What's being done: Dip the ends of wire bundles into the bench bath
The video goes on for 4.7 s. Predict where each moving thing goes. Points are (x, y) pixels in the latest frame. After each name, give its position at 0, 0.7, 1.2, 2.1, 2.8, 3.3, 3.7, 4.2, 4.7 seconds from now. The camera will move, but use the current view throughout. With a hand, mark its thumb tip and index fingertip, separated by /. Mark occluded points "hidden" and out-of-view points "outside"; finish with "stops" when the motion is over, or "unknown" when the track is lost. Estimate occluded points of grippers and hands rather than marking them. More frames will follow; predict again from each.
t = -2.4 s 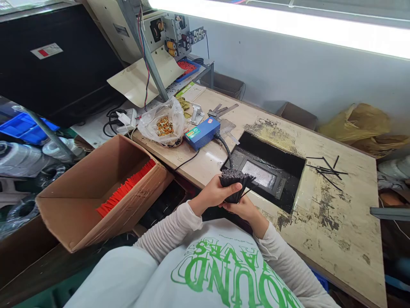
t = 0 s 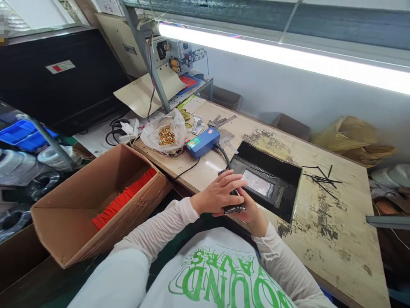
bundle of black wires: (233, 198) (218, 187) (216, 185) (207, 176) (208, 176) (212, 173) (209, 183) (203, 180) (208, 175)
left hand: (237, 207)/(242, 207) (230, 180)/(230, 178) (224, 192)/(226, 189) (217, 180)/(214, 180) (214, 181)/(212, 178) (220, 177)/(216, 174) (216, 180)/(218, 180) (212, 183)/(213, 178) (215, 179)/(213, 177)

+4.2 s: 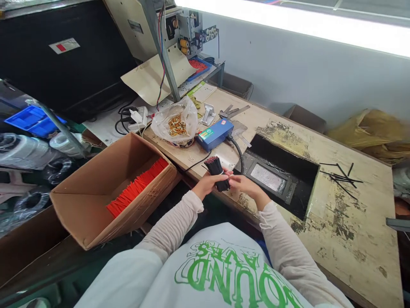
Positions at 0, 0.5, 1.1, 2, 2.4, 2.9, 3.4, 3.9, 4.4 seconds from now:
bundle of black wires: (217, 173) (220, 168) (220, 167) (226, 169) (229, 172) (225, 174) (220, 165) (223, 169) (222, 162)
left hand: (228, 177)/(227, 171) (228, 172)/(226, 169) (227, 173)/(225, 170) (242, 178)/(238, 175) (240, 185)/(241, 177) (237, 187)/(239, 180) (232, 174)/(229, 171) (229, 175)/(229, 169) (236, 169)/(232, 167)
right hand: (227, 184)/(227, 180) (219, 179)/(221, 163) (218, 179)/(220, 165) (223, 188)/(221, 175) (226, 194)/(227, 185) (224, 195)/(223, 189) (220, 183)/(224, 166) (222, 179)/(223, 163) (226, 179)/(225, 168)

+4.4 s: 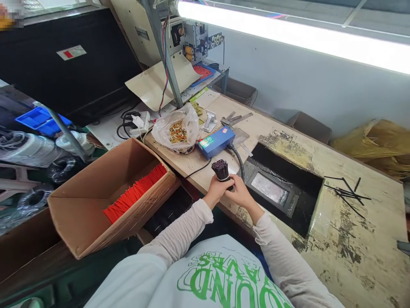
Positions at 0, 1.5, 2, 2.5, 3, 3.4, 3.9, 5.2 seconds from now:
bundle of black wires: (222, 173) (224, 193) (226, 194) (224, 188) (212, 193) (204, 191) (200, 190) (208, 194)
thin metal scraper strip: (246, 150) (246, 150) (246, 150) (246, 150) (246, 150) (247, 147) (273, 176) (287, 196)
left hand: (236, 181)/(232, 178) (235, 196)/(234, 189) (238, 198)/(236, 190) (236, 199)/(231, 199) (224, 199)/(219, 198) (218, 198)/(213, 195) (218, 199)/(212, 195) (224, 203)/(218, 198)
right hand: (225, 191)/(225, 178) (236, 218)/(229, 212) (238, 218)/(232, 213) (248, 183)/(250, 178) (248, 153)/(252, 152) (247, 148)/(250, 151) (280, 180)/(276, 180) (295, 194)/(291, 193)

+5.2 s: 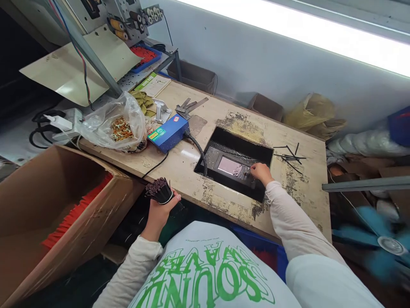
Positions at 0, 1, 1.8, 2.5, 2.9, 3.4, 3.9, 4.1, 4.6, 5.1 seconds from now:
bundle of black wires: (161, 192) (155, 197) (170, 180) (182, 173) (183, 174) (180, 173) (187, 173) (195, 173) (229, 165) (228, 164)
thin metal scraper strip: (247, 173) (201, 135) stops
left hand: (180, 196)/(175, 193) (166, 192)/(164, 189) (182, 185)/(180, 176) (191, 177)/(188, 174) (190, 177)/(189, 174) (189, 171)/(187, 168) (197, 172)/(195, 169) (202, 175)/(201, 169) (185, 181)/(182, 174) (183, 182)/(183, 177)
right hand: (253, 170)/(250, 170) (199, 137)/(204, 134) (174, 201)/(168, 191) (184, 185)/(183, 166) (185, 184)/(185, 169) (198, 172)/(193, 173) (206, 172)/(202, 175) (213, 169)/(213, 174) (231, 158)/(234, 161) (230, 158)/(233, 158)

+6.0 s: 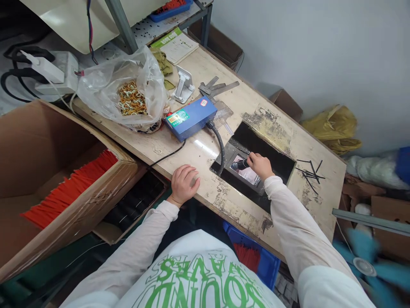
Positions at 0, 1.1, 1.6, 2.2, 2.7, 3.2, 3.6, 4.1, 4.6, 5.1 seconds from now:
bundle of black wires: (244, 164) (242, 187) (237, 185) (219, 188) (213, 192) (210, 192) (203, 188) (204, 177) (203, 176) (207, 176)
left hand: (197, 179)/(199, 174) (198, 178)/(199, 173) (242, 203)/(238, 178) (236, 201)/(234, 187) (228, 205)/(225, 194) (226, 204)/(223, 187) (217, 192)/(215, 183) (215, 183)/(212, 177) (213, 184)/(211, 175) (220, 176)/(218, 172)
right hand: (248, 158)/(250, 159) (249, 191)/(254, 194) unknown

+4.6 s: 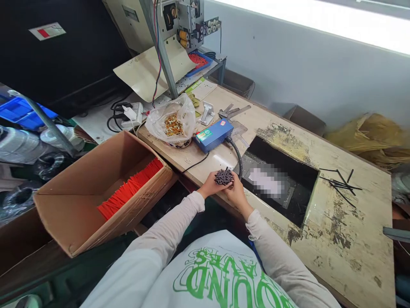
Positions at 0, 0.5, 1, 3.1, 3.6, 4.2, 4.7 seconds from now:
bundle of black wires: (224, 178) (227, 176) (250, 180) hidden hidden (296, 182) (275, 181)
left hand: (233, 184)/(232, 178) (239, 175)/(237, 173) (253, 177)/(252, 175) unknown
right hand: (223, 186)/(226, 171) (244, 182)/(240, 178) (272, 181)/(266, 185) unknown

